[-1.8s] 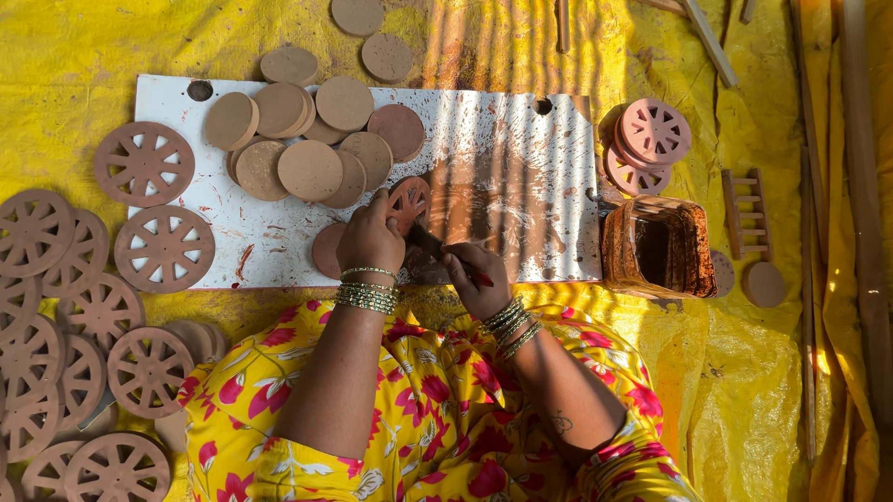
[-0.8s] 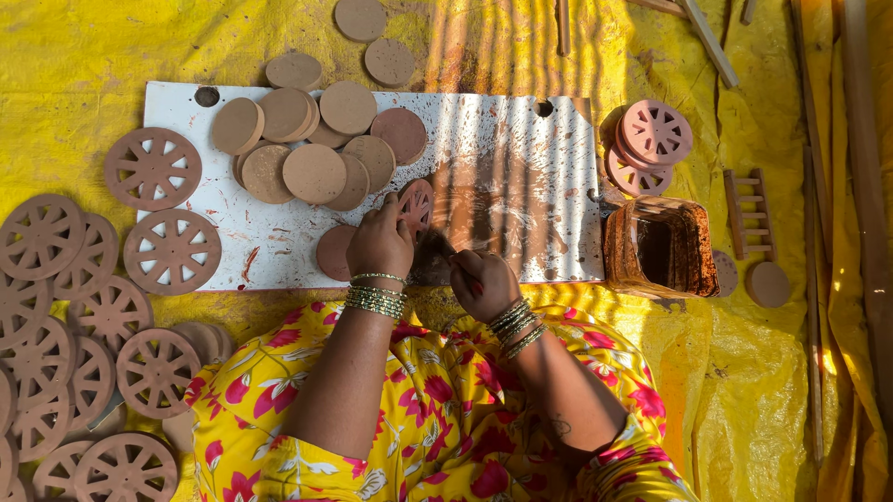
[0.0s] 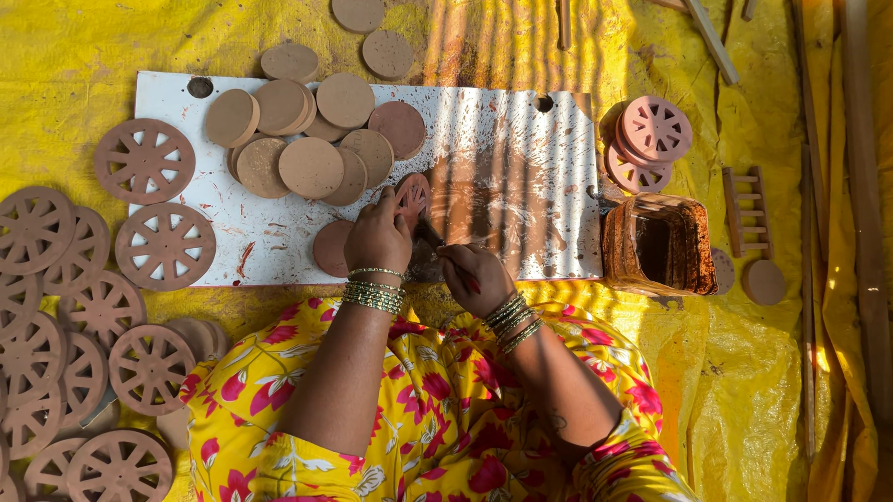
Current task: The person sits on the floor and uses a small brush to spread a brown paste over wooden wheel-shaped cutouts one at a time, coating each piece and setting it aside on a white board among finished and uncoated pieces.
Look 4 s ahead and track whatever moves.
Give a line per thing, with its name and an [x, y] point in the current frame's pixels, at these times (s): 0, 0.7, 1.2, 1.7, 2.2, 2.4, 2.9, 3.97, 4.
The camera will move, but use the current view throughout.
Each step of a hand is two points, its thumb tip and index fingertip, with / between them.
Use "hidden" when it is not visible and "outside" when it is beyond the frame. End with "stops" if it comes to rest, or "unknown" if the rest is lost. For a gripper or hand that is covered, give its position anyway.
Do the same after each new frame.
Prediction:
small red-handled brush: [444, 254] [449, 256] [447, 258] [447, 262] [446, 259] [463, 246] [470, 231] [456, 242] [453, 244]
left hand: [401, 218]/[388, 186] [388, 225]/[378, 195] [392, 225]/[385, 197] [393, 227]/[385, 200] [391, 225]/[380, 194] [383, 223]/[371, 189] [386, 228]/[363, 176] [399, 213]/[393, 182] [400, 213]/[394, 181]
right hand: [446, 266]/[439, 253] [456, 265]/[447, 257] [449, 265]/[441, 260] [449, 266]/[441, 262] [451, 266]/[445, 260] [468, 257]/[463, 250] [474, 233]/[472, 226] [465, 250]/[461, 242] [461, 253]/[457, 243]

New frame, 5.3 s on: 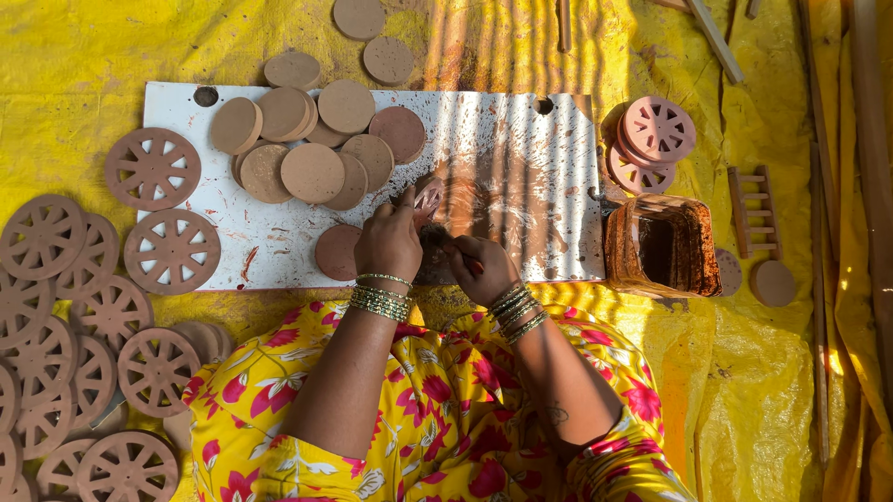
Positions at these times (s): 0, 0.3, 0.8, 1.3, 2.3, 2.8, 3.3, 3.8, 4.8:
small spoked wooden wheel: [423, 204] [425, 204] [422, 203] [424, 203] [421, 202] [405, 203] [405, 206] [407, 208] [418, 205]
small red-handled brush: [451, 250] [455, 252] [451, 251] [452, 251] [448, 255] [461, 248] [477, 237] [460, 244] [453, 248]
left hand: [410, 220]/[411, 187] [409, 221]/[409, 187] [407, 220]/[408, 186] [408, 219]/[408, 186] [408, 223]/[405, 184] [389, 229]/[377, 181] [384, 226]/[377, 186] [389, 234]/[381, 192] [401, 233]/[399, 190]
right hand: [453, 253]/[448, 248] [455, 249]/[446, 246] [457, 256]/[451, 254] [456, 255]/[450, 252] [445, 258]/[438, 254] [468, 253]/[457, 246] [485, 243]/[475, 238] [462, 249]/[452, 245] [464, 255]/[454, 251]

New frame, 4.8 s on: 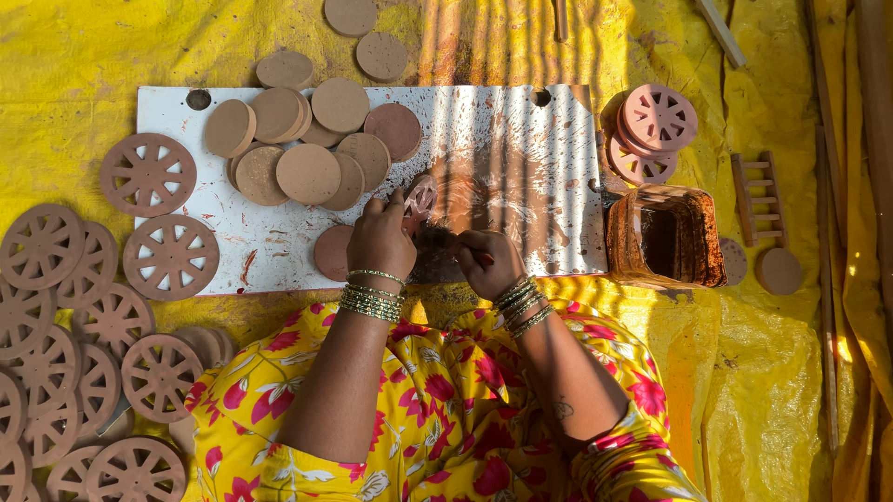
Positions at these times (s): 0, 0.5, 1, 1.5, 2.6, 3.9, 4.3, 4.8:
small spoked wooden wheel: [417, 202] [423, 205] [425, 200] [423, 199] [429, 208] [391, 207] [399, 205] [403, 216]
left hand: [401, 230]/[398, 187] [404, 230]/[404, 189] [406, 227]/[408, 186] [404, 228]/[405, 185] [407, 229]/[405, 189] [380, 207]/[374, 194] [381, 237]/[375, 182] [384, 225]/[377, 189]
right hand: [465, 251]/[455, 247] [462, 251]/[451, 246] [459, 253]/[452, 249] [451, 259]/[443, 255] [459, 273]/[447, 265] [453, 244]/[457, 238] [473, 248]/[470, 236] [463, 256]/[459, 245]

